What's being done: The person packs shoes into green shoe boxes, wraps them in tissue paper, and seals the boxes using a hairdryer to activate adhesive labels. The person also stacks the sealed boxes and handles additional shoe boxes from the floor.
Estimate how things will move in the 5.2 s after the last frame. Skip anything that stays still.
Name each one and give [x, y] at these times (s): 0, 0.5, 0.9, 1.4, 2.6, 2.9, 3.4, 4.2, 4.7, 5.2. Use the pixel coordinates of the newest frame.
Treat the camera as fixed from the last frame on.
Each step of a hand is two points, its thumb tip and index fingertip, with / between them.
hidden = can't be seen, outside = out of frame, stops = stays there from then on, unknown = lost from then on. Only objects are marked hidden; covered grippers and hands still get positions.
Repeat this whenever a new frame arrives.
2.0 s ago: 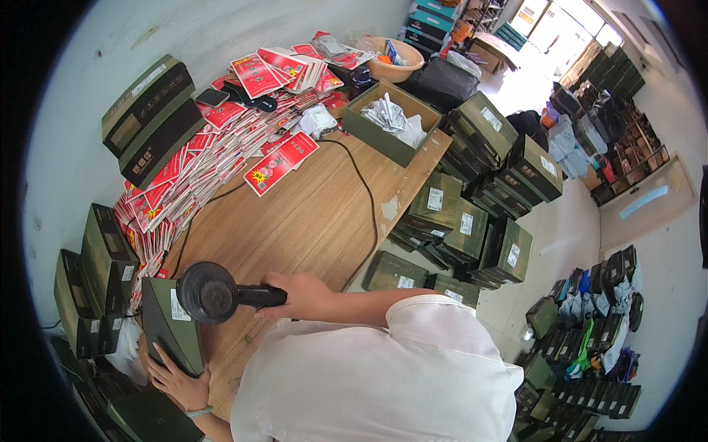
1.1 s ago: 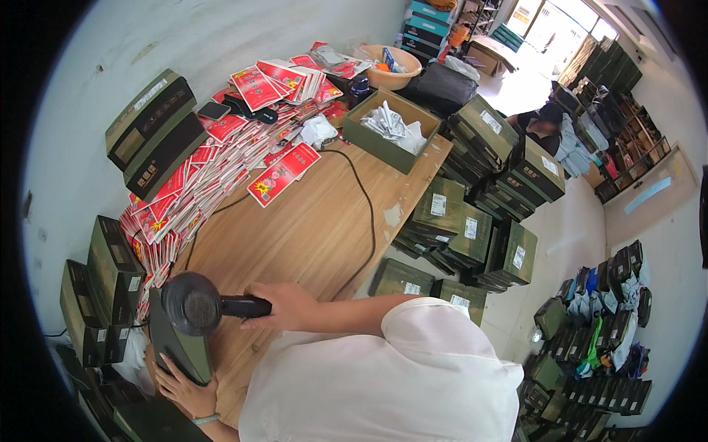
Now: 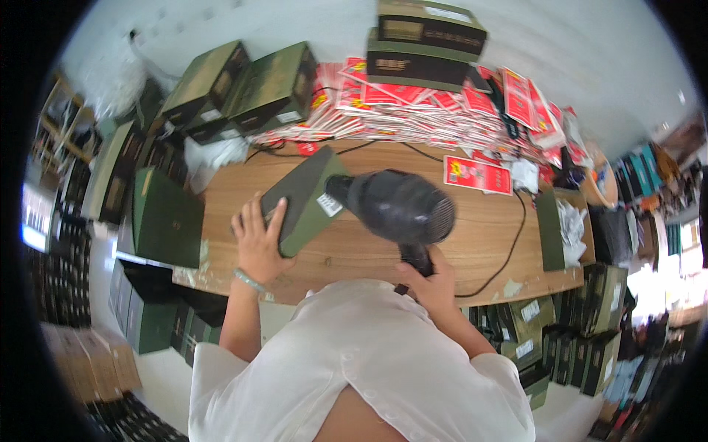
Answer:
black hair dryer: [400, 210] [397, 215] [401, 211] [409, 227] [411, 203] [403, 193] [383, 205] [406, 211] [409, 197] [402, 186]
green shoe box with scribbled shipping label: [303, 201] [298, 205] [295, 207] [295, 205] [293, 204] stops
right hand: [397, 266]/[412, 248] [399, 268]/[414, 252] [406, 268]/[419, 250] [409, 279]/[426, 260] [415, 262]/[429, 241] [407, 252]/[423, 231] [391, 263]/[409, 238] [409, 271]/[424, 250] [413, 253]/[425, 235] [408, 243]/[423, 228]

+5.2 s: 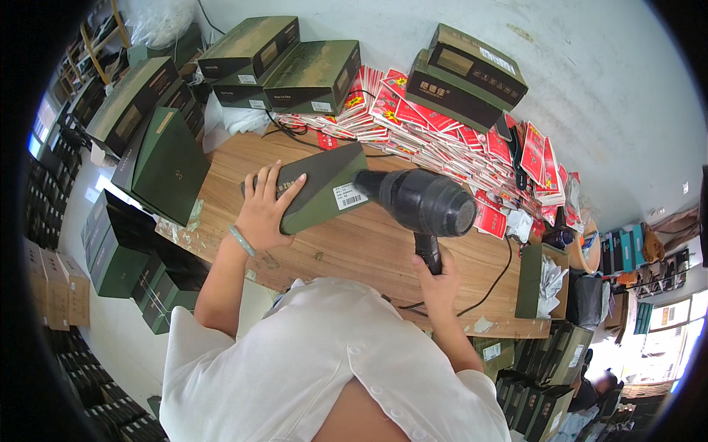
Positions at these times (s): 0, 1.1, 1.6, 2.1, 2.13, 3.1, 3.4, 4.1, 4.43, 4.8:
black hair dryer: [424, 204] [451, 239] [445, 242] stops
green shoe box with scribbled shipping label: [312, 188] [317, 225] [321, 232] [320, 233] [321, 232] [321, 232] [320, 231] [330, 190] [377, 153] [377, 153]
white barcode label: [350, 196] [357, 231] [363, 240] [362, 241] [363, 241] [362, 240] [362, 240] [412, 227] [433, 229] [447, 266]
left hand: [288, 233]/[304, 176] [300, 277]/[309, 220] [305, 283]/[318, 228] [305, 283]/[318, 229] [305, 283]/[318, 229] [306, 282]/[317, 228] [308, 281]/[317, 227] [323, 221]/[320, 168] [312, 125]/[291, 102] [164, 158]/[131, 134]
right hand: [413, 257]/[428, 248] [414, 230]/[422, 217] [379, 225]/[382, 221] [378, 233]/[380, 225] [379, 232]/[381, 224] [378, 232]/[383, 226] [378, 235]/[383, 231] [405, 231]/[419, 226] [422, 232]/[437, 226] [438, 268]/[449, 265]

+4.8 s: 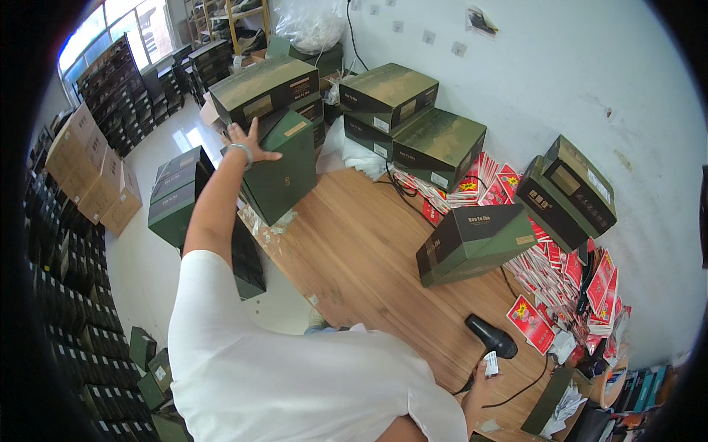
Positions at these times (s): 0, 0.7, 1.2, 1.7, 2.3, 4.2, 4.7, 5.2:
white barcode label: [490, 364] [480, 340] [437, 334] [425, 333] [423, 332] hidden [414, 319] [397, 310]
green shoe box: [277, 166] [308, 188] [398, 310] [391, 306] [391, 306] [376, 302] [390, 305] [361, 283]
left hand: [281, 160]/[256, 120] [293, 221]/[300, 170] [356, 335]/[394, 291] [375, 349]/[418, 317] [383, 354]/[419, 340] [373, 314]/[371, 286] [291, 246]/[293, 241] [311, 268]/[327, 274]
right hand: [483, 362]/[492, 363] [468, 339]/[489, 337] [427, 338]/[458, 331] [416, 339]/[448, 332] [436, 332]/[447, 329] [387, 283]/[436, 260] [486, 297]/[477, 289] [441, 284]/[412, 279]

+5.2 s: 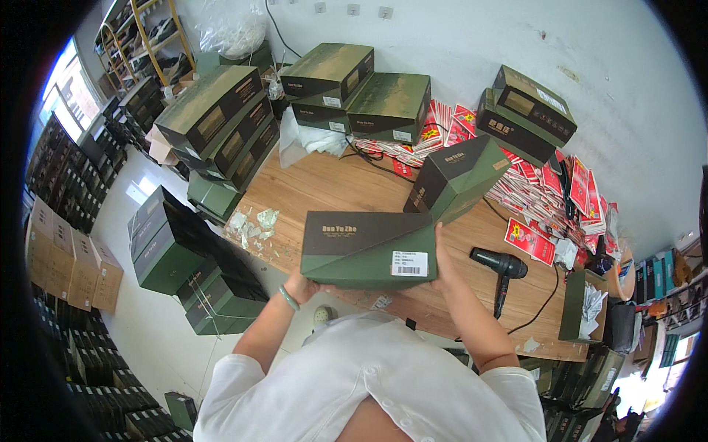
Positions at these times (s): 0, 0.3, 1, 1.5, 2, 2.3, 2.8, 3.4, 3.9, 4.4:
green shoe box with scribbled shipping label: [456, 178] [456, 178] [456, 178] [456, 178] [450, 190] [473, 212] [473, 233] [402, 209] [236, 295] [222, 389]
white barcode label: [409, 263] [354, 299] [338, 160] [336, 75] stops
green shoe box: [368, 250] [330, 243] [322, 104] [343, 76] [325, 51] stops
left hand: [315, 255]/[330, 256] [276, 247]/[291, 245] [273, 216]/[270, 212] [265, 237]/[253, 225] [266, 237]/[254, 225] [265, 232]/[253, 221] [279, 270]/[274, 257] [310, 324]/[306, 322] [255, 390]/[242, 376] outside
right hand: [441, 224]/[412, 231] [395, 257]/[375, 252] [375, 124]/[374, 127] [354, 41]/[361, 49] [445, 134]/[475, 128] [478, 194]/[508, 206] [459, 260]/[458, 271] [403, 270]/[398, 267] [293, 365]/[289, 359] [254, 429]/[247, 406]

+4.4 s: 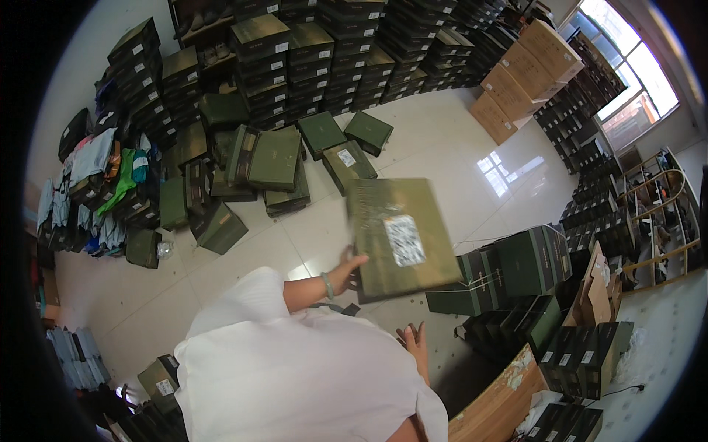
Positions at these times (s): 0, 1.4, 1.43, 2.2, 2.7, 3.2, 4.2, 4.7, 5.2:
green shoe box with scribbled shipping label: [400, 239] [275, 154] stops
empty green shoe box: [515, 265] [515, 265] [515, 265] [515, 265] [516, 261] [517, 272] [450, 435] [463, 441] outside
left hand: [367, 259]/[350, 248] [320, 266]/[317, 262] [323, 271]/[320, 268] [458, 275]/[459, 270] [517, 230]/[511, 218] [503, 240]/[496, 236] [479, 382]/[470, 381] [497, 390]/[481, 395] [479, 396]/[482, 396]
right hand: [408, 331]/[422, 324] [411, 389]/[418, 393] [413, 392]/[419, 396] [447, 399]/[446, 400] [523, 313]/[519, 318] [528, 303]/[523, 310] outside outside outside

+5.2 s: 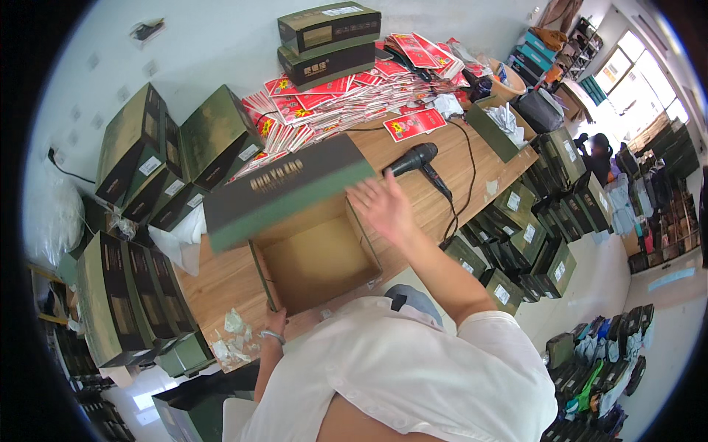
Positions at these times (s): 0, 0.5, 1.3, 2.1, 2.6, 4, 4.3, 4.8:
black hair dryer: [416, 158] [416, 158] [418, 143] [444, 121] stops
worn green shoe box with shipping label: [462, 261] [462, 261] [462, 261] [462, 261] [462, 261] [453, 262] [485, 271] [511, 227]
left hand: [283, 307]/[274, 298] [278, 319]/[271, 316] [345, 281]/[325, 265] [400, 257]/[396, 248] [450, 272]/[450, 269] [422, 250]/[413, 257] [449, 268]/[439, 271] [476, 261]/[464, 265]
right hand: [388, 176]/[364, 179] [316, 211]/[319, 198] [440, 178]/[428, 159] [475, 336]/[476, 338] [468, 349]/[466, 352] [460, 279]/[469, 281] [498, 297]/[498, 300] [543, 246]/[540, 236]

